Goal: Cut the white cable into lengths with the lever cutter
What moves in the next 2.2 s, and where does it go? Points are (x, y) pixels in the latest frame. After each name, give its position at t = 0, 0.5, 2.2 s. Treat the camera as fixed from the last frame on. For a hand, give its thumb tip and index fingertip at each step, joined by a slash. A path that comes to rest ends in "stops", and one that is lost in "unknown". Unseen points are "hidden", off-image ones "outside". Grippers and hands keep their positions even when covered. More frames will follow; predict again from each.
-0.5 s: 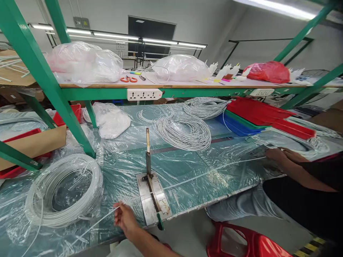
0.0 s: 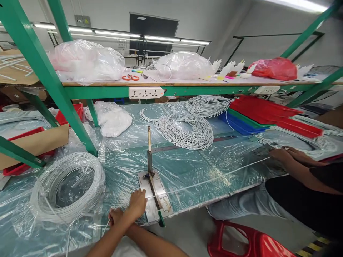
white cable: (150, 197) (157, 192) (147, 191)
left hand: (144, 198)/(147, 194) (154, 190)/(148, 196) (154, 188)/(147, 193)
right hand: (103, 207)/(102, 211) (148, 170)/(148, 171) unknown

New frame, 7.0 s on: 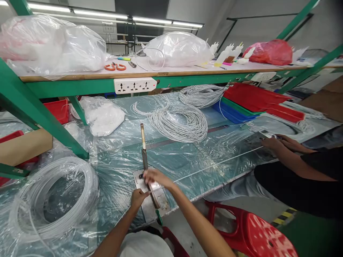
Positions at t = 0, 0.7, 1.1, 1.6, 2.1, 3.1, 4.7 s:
white cable: hidden (151, 190) (150, 191) (149, 192) (140, 195) (124, 186) hidden
cutter lever with wooden handle: (144, 148) (152, 161) (162, 194) (163, 200) (164, 199) (143, 149) (143, 149)
right hand: (144, 174)/(144, 173) (158, 145)/(150, 153) (170, 213)/(168, 204) (170, 216)/(166, 209) (171, 222)/(169, 208) (140, 195)/(134, 178) unknown

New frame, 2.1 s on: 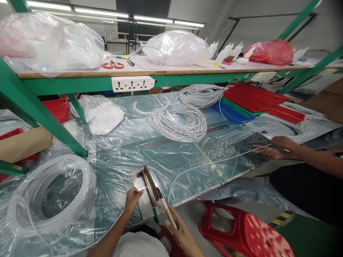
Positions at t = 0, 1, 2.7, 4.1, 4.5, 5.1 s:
white cable: (137, 193) (120, 183) hidden (127, 203) (148, 199) (150, 192)
cutter lever with wooden handle: (161, 198) (142, 147) stops
left hand: (144, 189)/(138, 196) (121, 178)/(123, 179) unknown
right hand: (166, 219)/(165, 206) (136, 192)/(131, 176) unknown

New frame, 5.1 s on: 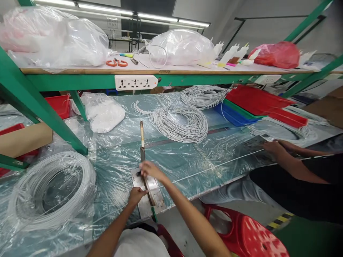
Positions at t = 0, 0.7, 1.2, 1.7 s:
white cable: (150, 191) (150, 190) (148, 190) (140, 194)
cutter lever with wooden handle: (143, 145) (153, 168) (159, 196) hidden
right hand: (144, 160)/(142, 163) (159, 154)/(154, 162) (164, 216)/(163, 209) unknown

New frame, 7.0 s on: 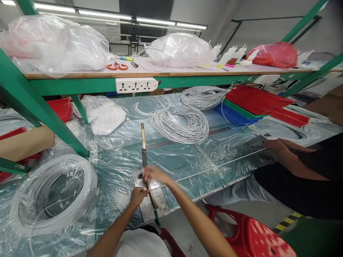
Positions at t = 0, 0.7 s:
cutter lever with wooden handle: (144, 147) (157, 170)
right hand: (141, 167)/(141, 174) (166, 165)/(161, 169)

